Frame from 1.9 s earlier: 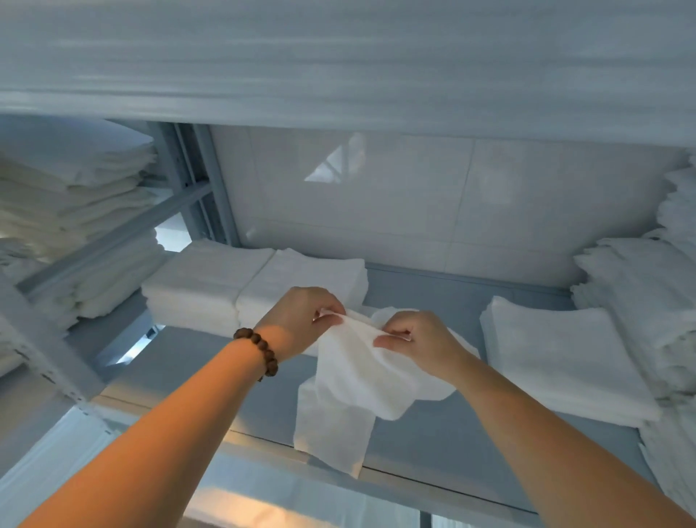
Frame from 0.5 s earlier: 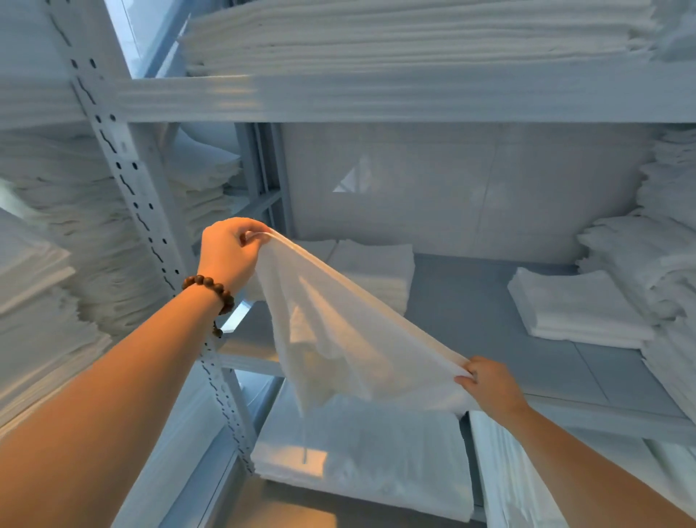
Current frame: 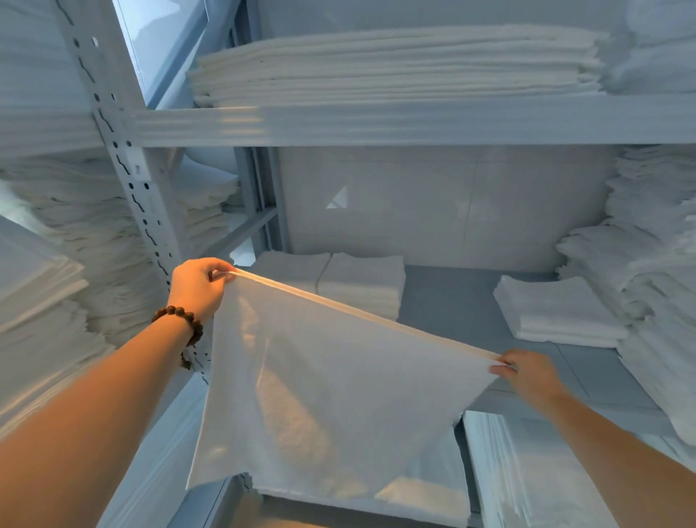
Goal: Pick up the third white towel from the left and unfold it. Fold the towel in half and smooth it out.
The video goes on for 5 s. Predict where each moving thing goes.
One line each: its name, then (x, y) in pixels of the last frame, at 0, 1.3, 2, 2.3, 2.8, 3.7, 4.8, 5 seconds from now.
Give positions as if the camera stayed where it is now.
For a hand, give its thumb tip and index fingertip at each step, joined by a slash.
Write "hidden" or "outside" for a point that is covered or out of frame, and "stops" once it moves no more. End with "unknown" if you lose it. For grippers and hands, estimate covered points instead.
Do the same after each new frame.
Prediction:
white towel: (326, 381) (484, 484) (434, 448) (407, 433) (411, 417) (473, 370) (459, 328) (457, 335)
left hand: (230, 273)/(235, 271) (467, 366)/(478, 367) (414, 350)/(433, 354) (394, 329)/(413, 331) (347, 327)/(354, 321) (411, 288)/(430, 295) (434, 299)/(427, 279) (435, 303)/(429, 282)
right hand: (492, 368)/(498, 374) (477, 369)/(473, 373) (484, 405)/(466, 373) (476, 428)/(468, 411) (496, 348)/(500, 345) (560, 308)/(549, 313) (481, 295)/(488, 282) (475, 304)/(483, 288)

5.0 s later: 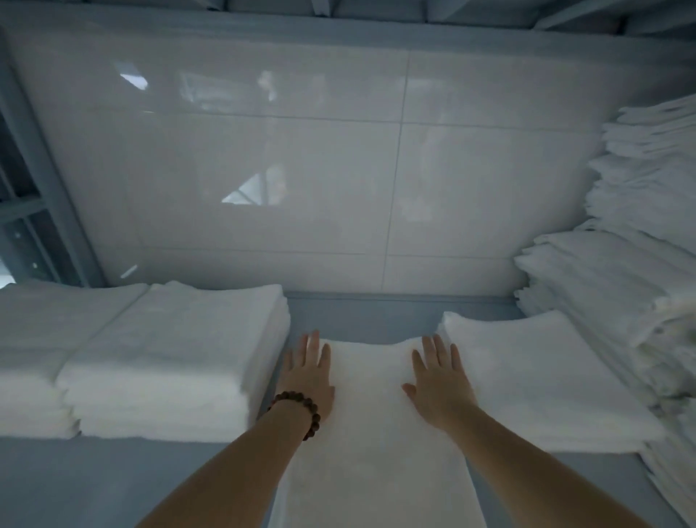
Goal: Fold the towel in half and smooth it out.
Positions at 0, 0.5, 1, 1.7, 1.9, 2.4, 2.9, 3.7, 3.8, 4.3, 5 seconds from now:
white towel: (372, 446) (371, 512) (370, 486) (364, 438) (365, 441) (372, 440) (381, 460) (382, 459) (382, 461) (377, 460) (369, 450)
left hand: (332, 379)/(324, 338) (338, 517)/(330, 459) outside/(364, 473) (342, 508)/(345, 457) outside/(341, 520) outside/(336, 525) outside (313, 463)/(321, 448) (299, 450)/(311, 434) (322, 406)/(326, 396) (326, 353)/(327, 349)
right hand: (404, 377)/(416, 343) (388, 516)/(397, 462) (376, 516)/(388, 460) (384, 494)/(383, 445) outside/(392, 494) outside outside outside/(387, 464) outside/(388, 472) (370, 455)/(375, 409) (358, 398)/(364, 365)

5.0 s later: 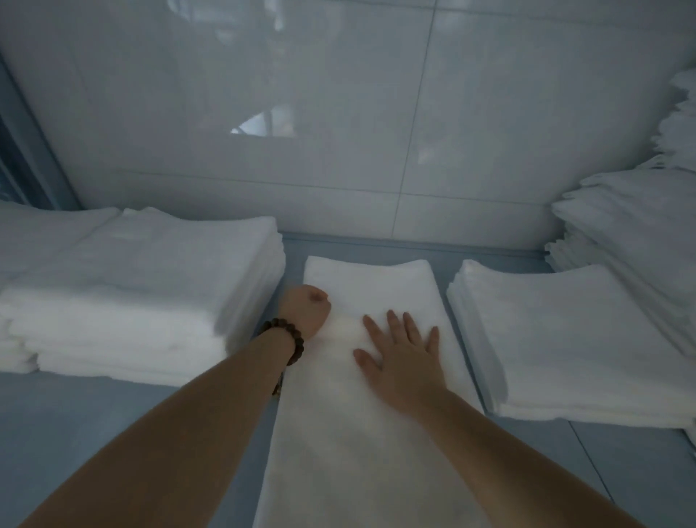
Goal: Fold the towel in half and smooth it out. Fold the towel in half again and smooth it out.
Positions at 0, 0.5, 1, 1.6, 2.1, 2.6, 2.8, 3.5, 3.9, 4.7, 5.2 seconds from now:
white towel: (368, 403) (371, 386) (373, 406) (374, 416) (376, 383) (376, 404) (375, 415) (383, 505) outside hidden hidden
left hand: (325, 297)/(326, 292) (361, 304)/(358, 281) (366, 358)/(354, 323) (373, 521)/(352, 445) (334, 477)/(335, 414) outside/(340, 501) outside outside outside unknown
right hand: (358, 347)/(367, 312) (369, 311)/(368, 287) (376, 355)/(383, 322) (385, 516)/(402, 449) (398, 484)/(405, 423) outside/(415, 512) outside outside outside unknown

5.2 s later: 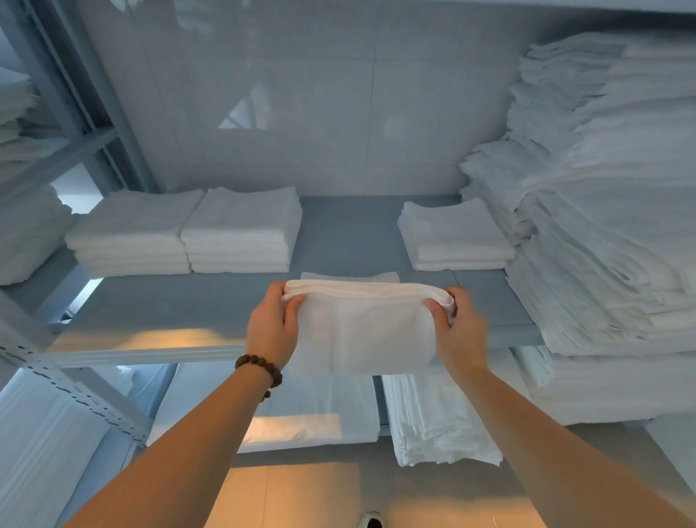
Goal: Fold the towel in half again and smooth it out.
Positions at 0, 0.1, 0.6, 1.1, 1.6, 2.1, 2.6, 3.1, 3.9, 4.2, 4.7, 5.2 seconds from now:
white towel: (364, 324) (364, 316) (356, 314) (355, 323) (355, 315) (356, 292) (355, 286) (354, 287) (360, 296) (362, 297) (376, 297) (381, 295)
left hand: (296, 293)/(296, 293) (301, 279)/(301, 286) (306, 263)/(301, 275) (306, 278)/(299, 270) (346, 305)/(343, 284) (345, 277)/(343, 261) (348, 302)/(345, 280) (340, 302)/(338, 281) (321, 290)/(330, 286) (325, 294)/(332, 287) (345, 298)/(347, 288) (344, 301)/(347, 289)
right hand: (431, 298)/(437, 297) (427, 285)/(434, 285) (405, 265)/(405, 270) (395, 278)/(403, 271) (363, 303)/(370, 283) (364, 277)/(369, 261) (364, 298)/(371, 277) (374, 299)/(384, 279) (392, 289)/(397, 273) (392, 288)/(396, 272) (408, 286)/(405, 271) (410, 283)/(399, 272)

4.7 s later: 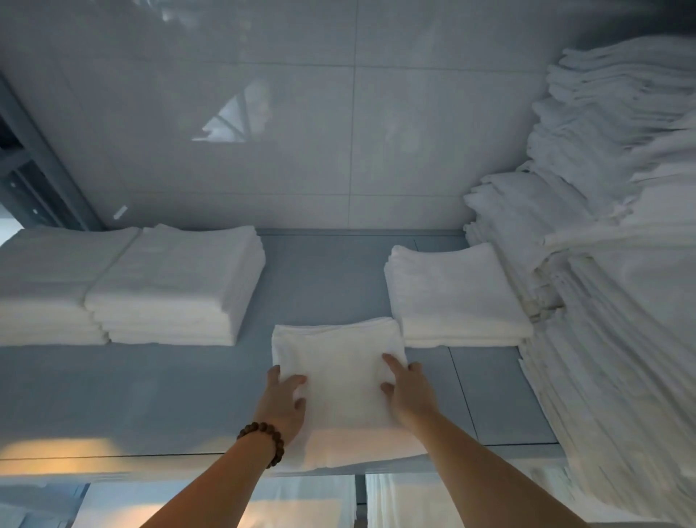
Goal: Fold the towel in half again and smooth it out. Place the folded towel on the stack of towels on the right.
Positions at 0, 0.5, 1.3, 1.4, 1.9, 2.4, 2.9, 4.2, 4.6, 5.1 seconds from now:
white towel: (343, 392) (350, 391) (450, 273) (458, 275) (453, 290) (441, 302) (385, 329) (300, 360) stops
small stack of folded white towels: (456, 295) (456, 295) (456, 295) (456, 295) (456, 295) (442, 332) (388, 354) (297, 389) stops
left hand: (300, 395)/(305, 376) (297, 401)/(305, 378) (405, 270)/(405, 249) (415, 270)/(415, 251) (441, 298)/(416, 275) (424, 316)/(402, 290) (361, 348)/(340, 319) (253, 332)/(255, 303) (276, 325)/(284, 295) (258, 348)/(254, 317)
right hand: (386, 378)/(385, 352) (390, 374)/(377, 354) (492, 264)/(484, 250) (500, 267)/(491, 253) (484, 286)/(489, 272) (472, 302)/(475, 286) (415, 327)/(419, 306) (362, 336)/(357, 318) (323, 330)/(328, 302) (347, 345)/(376, 318)

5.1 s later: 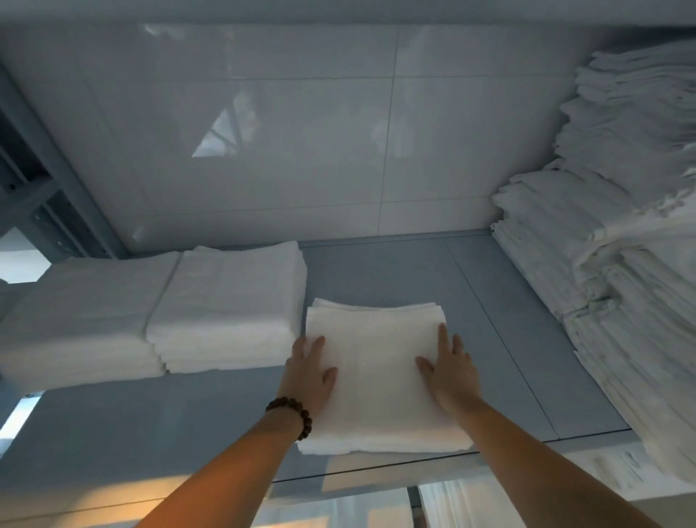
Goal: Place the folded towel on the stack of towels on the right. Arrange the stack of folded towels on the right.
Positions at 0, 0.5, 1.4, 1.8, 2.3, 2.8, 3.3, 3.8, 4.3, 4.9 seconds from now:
white towel: (378, 373) (377, 370) (376, 371) (390, 342) (294, 315) (131, 312) (73, 294) (82, 308) (76, 310) (76, 310)
small stack of folded white towels: (381, 400) (380, 404) (375, 372) stops
left hand: (333, 366)/(321, 335) (330, 385)/(314, 345) (333, 368)/(333, 341) (346, 340)/(345, 302) (245, 327)/(244, 281) (61, 323)/(64, 278) outside/(16, 261) (62, 314)/(58, 295) (64, 335)/(57, 314) (259, 323)/(257, 294)
right hand: (421, 354)/(444, 325) (423, 366)/(445, 345) (425, 371)/(420, 345) (443, 337)/(438, 304) (340, 304)/(332, 268) (176, 300)/(172, 264) (119, 277)/(115, 247) (85, 308)/(109, 283) (108, 328)/(132, 296) (314, 323)/(326, 295)

